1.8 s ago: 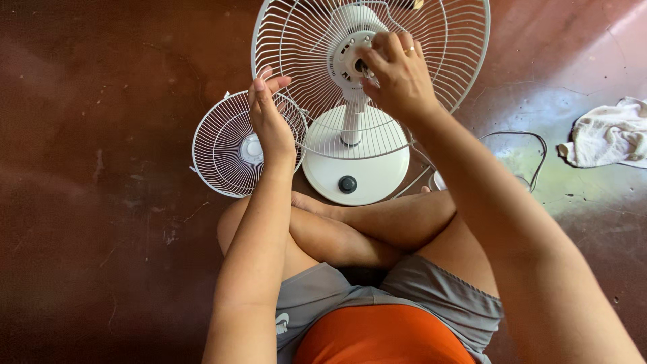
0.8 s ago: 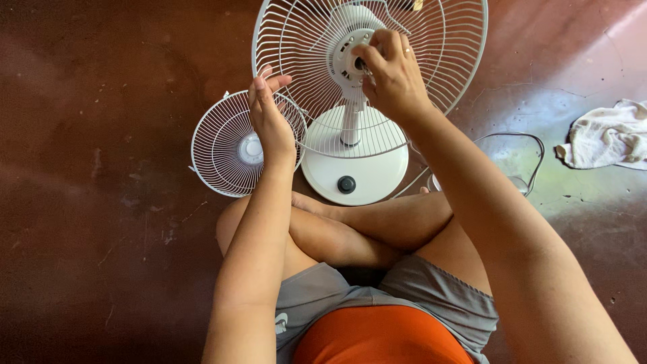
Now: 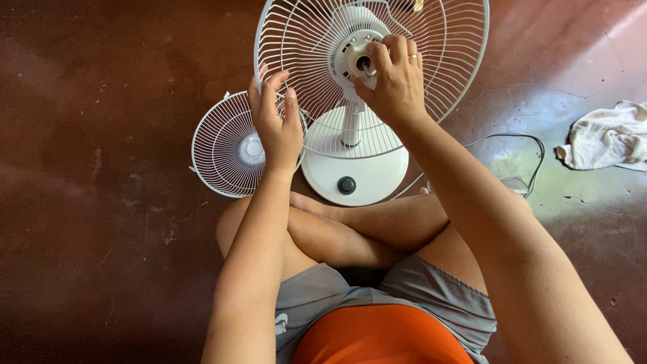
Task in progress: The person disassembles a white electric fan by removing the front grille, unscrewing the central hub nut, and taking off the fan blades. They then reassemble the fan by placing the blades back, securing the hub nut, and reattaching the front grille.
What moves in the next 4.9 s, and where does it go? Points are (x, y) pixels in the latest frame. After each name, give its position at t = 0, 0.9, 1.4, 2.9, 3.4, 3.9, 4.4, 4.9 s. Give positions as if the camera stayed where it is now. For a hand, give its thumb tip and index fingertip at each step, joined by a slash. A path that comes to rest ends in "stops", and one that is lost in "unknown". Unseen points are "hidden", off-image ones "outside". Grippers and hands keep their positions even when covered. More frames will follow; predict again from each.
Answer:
left hand: (289, 89)/(284, 71) (273, 89)/(270, 68) stops
right hand: (358, 82)/(370, 49) (354, 79)/(373, 45) (363, 79)/(360, 45) (349, 74)/(358, 48) (359, 79)/(377, 55) (361, 81)/(351, 53) (360, 80)/(377, 56) (354, 80)/(361, 47)

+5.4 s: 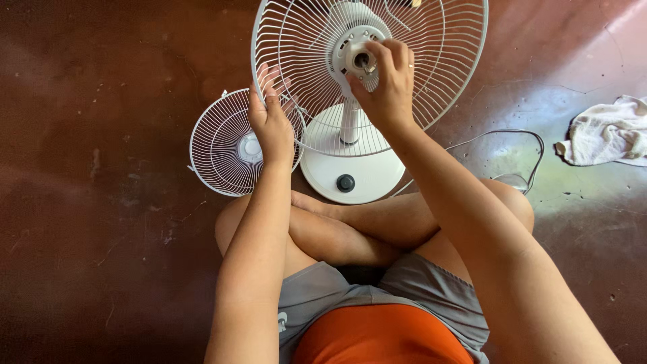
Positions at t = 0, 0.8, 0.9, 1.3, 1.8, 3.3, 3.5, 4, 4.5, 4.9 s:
right hand: (353, 78)/(369, 47) (356, 81)/(374, 51) (353, 76)/(366, 47) (352, 73)/(373, 39) (351, 77)/(370, 49) (356, 79)/(380, 53) (353, 86)/(376, 58) (345, 72)/(364, 40) (350, 78)/(370, 48) (348, 72)/(369, 40)

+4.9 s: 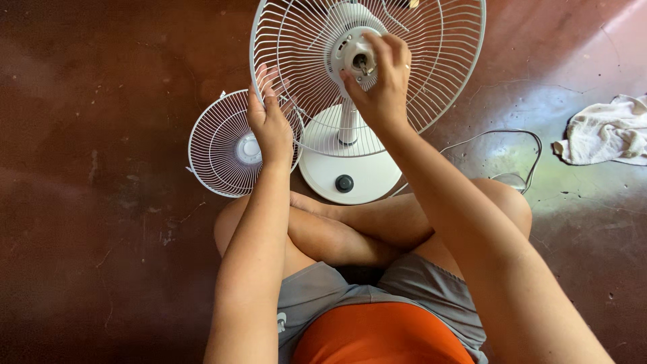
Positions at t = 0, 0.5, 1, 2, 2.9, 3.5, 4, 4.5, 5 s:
right hand: (347, 73)/(366, 42) (348, 79)/(371, 50) (345, 73)/(361, 39) (348, 74)/(366, 41) (348, 73)/(373, 38) (342, 75)/(357, 50) (351, 88)/(380, 59) (342, 74)/(353, 51) (349, 93)/(378, 61)

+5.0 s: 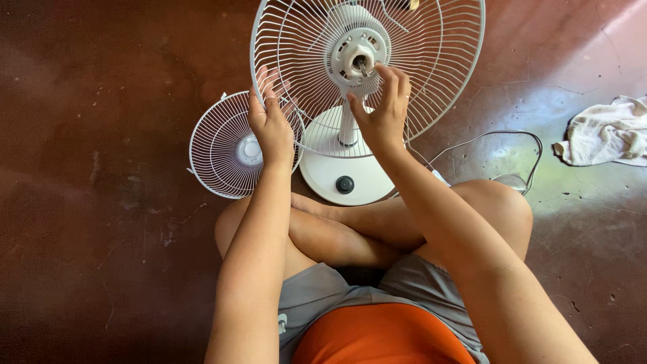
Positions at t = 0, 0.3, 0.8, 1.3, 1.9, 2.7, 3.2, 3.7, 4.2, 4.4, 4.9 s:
white wire fan grille with open hub: (359, 56) (360, 55) (361, 58) (360, 56) (362, 55) (362, 56) (361, 57) (361, 60) (363, 64) (366, 74) (456, 128)
white plastic hub nut: (358, 62) (359, 61) (358, 70) (337, 211) (352, 195) (369, 178) stops
left hand: (269, 87)/(266, 68) (269, 87)/(265, 67) (269, 88)/(266, 68) (269, 88)/(265, 68) (271, 87)/(266, 68) (270, 87)/(267, 67) (270, 87)/(267, 67) (270, 88)/(267, 68) (265, 95)/(263, 74) (259, 111)/(257, 89) (316, 181)/(315, 141)
right hand: (349, 94)/(378, 62) (347, 79)/(366, 49) (348, 79)/(360, 42) (343, 217)/(331, 204) (369, 174)/(366, 170) (354, 213)/(362, 213) (342, 206)/(337, 197) (472, 52)/(479, 32) (470, 70)/(462, 58) (487, 85)/(479, 68) (589, 149)/(573, 142)

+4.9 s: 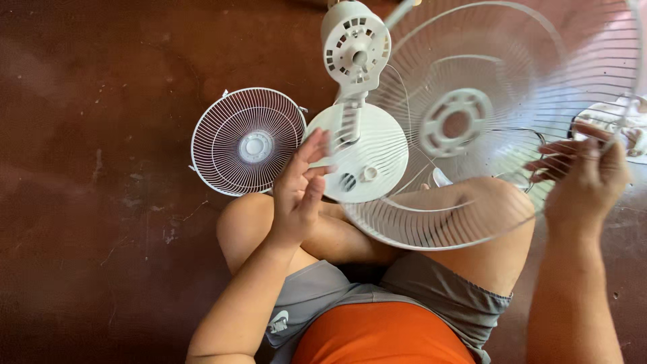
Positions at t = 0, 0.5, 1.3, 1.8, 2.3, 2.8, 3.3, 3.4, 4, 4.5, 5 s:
white wire fan grille with open hub: (457, 122) (551, 70) (468, 131) (463, 138) (463, 138) (463, 138) (463, 138) (463, 138) (463, 138) (461, 139) (498, 101)
left hand: (317, 174)/(316, 134) (259, 148)/(267, 140) (256, 153)/(264, 146) (256, 154)/(265, 147) (276, 154)/(284, 147) (310, 172)/(313, 171) (314, 174)/(314, 172) stops
right hand: (591, 144)/(575, 136) (625, 145)/(614, 132) (508, 164)/(502, 166) (498, 184)/(497, 173) (494, 138)/(502, 128) (378, 190)/(379, 181) (416, 164)/(414, 158) (450, 145)/(445, 141) (520, 170)/(537, 178) (502, 187)/(503, 195) (526, 162)/(518, 160)

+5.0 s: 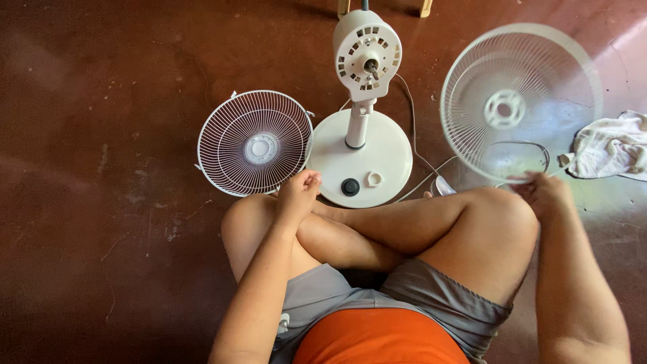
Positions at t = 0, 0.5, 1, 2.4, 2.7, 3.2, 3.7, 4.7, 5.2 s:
white wire fan grille with open hub: (505, 109) (534, 22) (406, 66) (377, 62) (376, 59) stops
white plastic hub nut: (375, 178) (375, 178) (375, 178) (375, 178) (375, 178) (375, 178) (375, 178) (379, 161) (382, 150)
left hand: (320, 176)/(319, 174) (303, 105)/(317, 96) (283, 86)/(297, 70) (283, 36)/(291, 27) (284, 34)/(290, 24) (283, 26)/(290, 12) (284, 20)/(289, 2) stops
right hand: (531, 172)/(522, 169) (611, 113)/(600, 99) (575, 43)/(561, 47) (476, 75)/(470, 73) (471, 74)/(465, 72) (464, 75)/(461, 75) (444, 122)/(443, 121) (373, 188)/(370, 175) (377, 158)/(375, 137)

